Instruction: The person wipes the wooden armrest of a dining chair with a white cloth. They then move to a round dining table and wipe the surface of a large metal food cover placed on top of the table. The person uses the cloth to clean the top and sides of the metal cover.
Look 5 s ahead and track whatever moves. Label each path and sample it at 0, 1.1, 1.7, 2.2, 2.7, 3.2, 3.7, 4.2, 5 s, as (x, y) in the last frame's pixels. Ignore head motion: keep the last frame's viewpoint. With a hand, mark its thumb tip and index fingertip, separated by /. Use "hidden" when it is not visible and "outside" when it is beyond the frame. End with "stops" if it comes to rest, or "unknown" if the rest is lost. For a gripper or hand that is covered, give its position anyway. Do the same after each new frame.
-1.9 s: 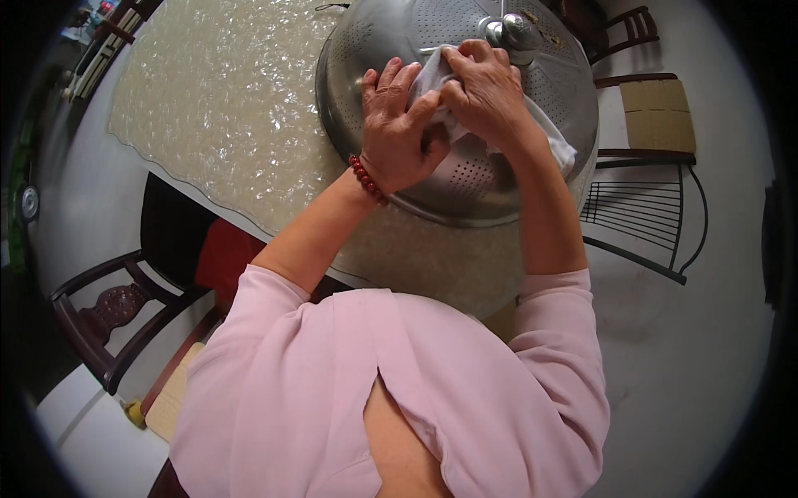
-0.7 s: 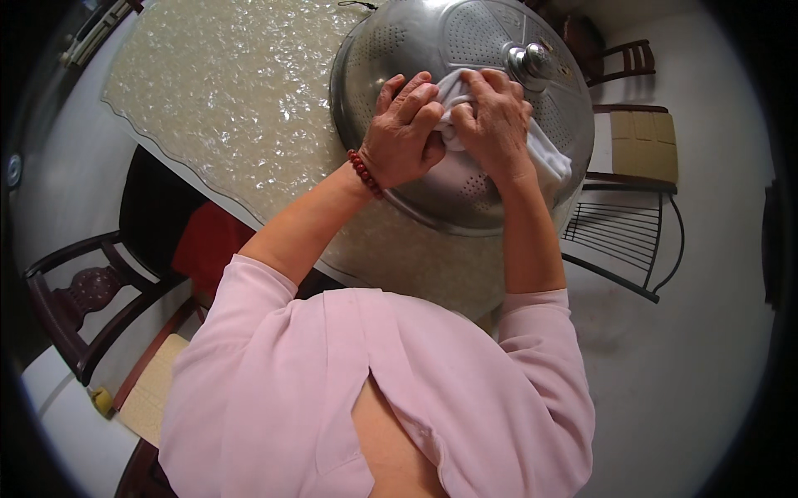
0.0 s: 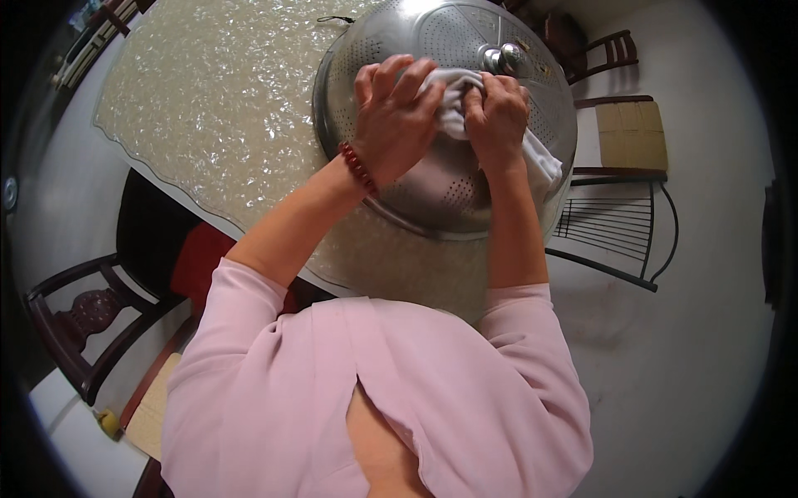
white cloth: (468, 106) (505, 109) (506, 153) (542, 147) (548, 172) (545, 170) stops
left hand: (427, 114)/(441, 80) (494, 94)/(480, 57) (489, 158)/(505, 134) (533, 155)/(535, 134) (526, 178)/(542, 162) (523, 188)/(543, 175) (520, 192)/(539, 178) stops
right hand: (475, 89)/(481, 76) (483, 129)/(502, 97) (473, 197)/(497, 171) (547, 156)/(556, 140) (546, 176)/(558, 157) (550, 179)/(556, 159) (544, 178)/(550, 157) stops

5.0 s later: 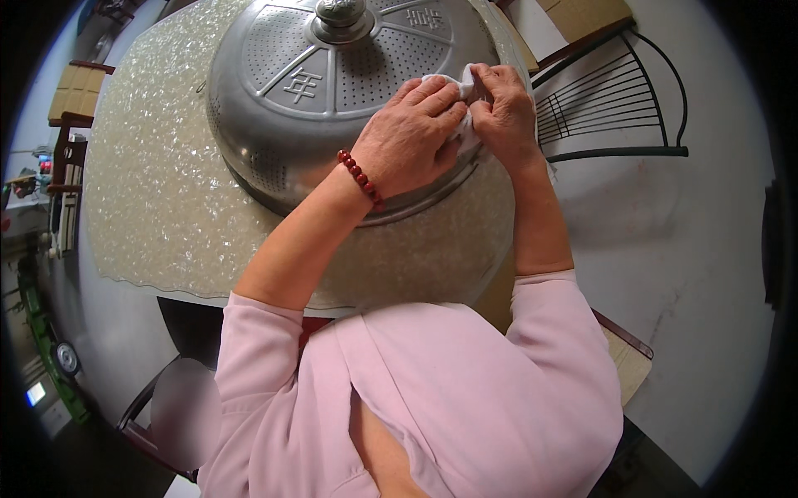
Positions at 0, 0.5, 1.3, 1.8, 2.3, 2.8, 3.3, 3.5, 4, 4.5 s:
white cloth: (465, 97) (464, 101) (462, 86) (461, 98) (448, 104) (405, 146) (359, 161) (351, 159) (341, 162) (326, 165)
left hand: (449, 139)/(463, 109) (450, 143)/(466, 113) (451, 145)/(466, 103) (438, 152)/(460, 124) (428, 167)/(446, 140) (357, 231)/(366, 212) (272, 183)/(257, 143) (257, 184)/(255, 145) (260, 176)/(252, 145) (253, 179)/(250, 150)
right hand: (479, 101)/(471, 69) (480, 108)/(471, 76) (473, 64)/(471, 35) (471, 108)/(455, 72) (460, 100)/(448, 66) (390, 181)/(378, 140) (323, 196)/(303, 166) (318, 191)/(298, 161) (317, 182)/(289, 156) (308, 201)/(268, 169)

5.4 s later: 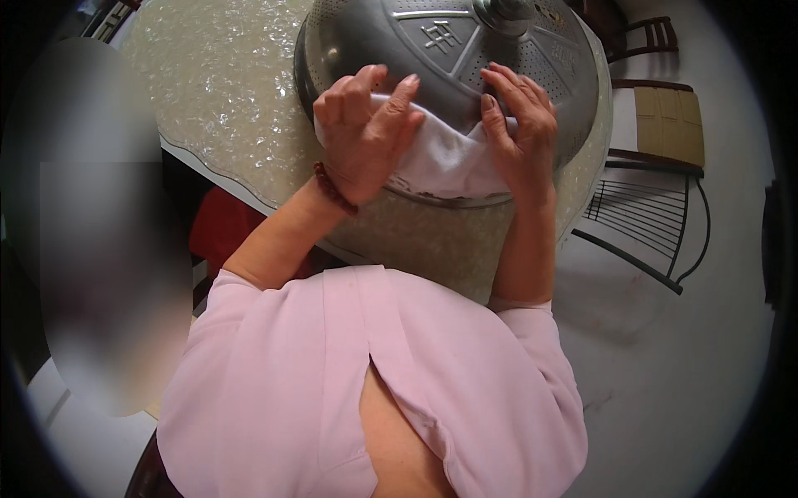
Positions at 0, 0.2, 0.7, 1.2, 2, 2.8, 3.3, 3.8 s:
white cloth: (436, 152) (437, 146) (405, 110) (413, 86) (397, 119) (385, 178) (439, 237) (400, 204)
left hand: (412, 116)/(414, 84) (391, 89)/(387, 84) (473, 134)/(490, 104) (395, 48)/(392, 17) (389, 103)/(383, 59) (405, 212)/(431, 200) (413, 215)/(416, 203) (372, 192)/(387, 179)
right hand: (486, 100)/(487, 75) (494, 100)/(490, 76) (492, 98)/(493, 67) (487, 107)/(486, 74) (512, 102)/(496, 70) (527, 149)/(534, 132) (482, 234)/(490, 218) (399, 217)/(403, 186)

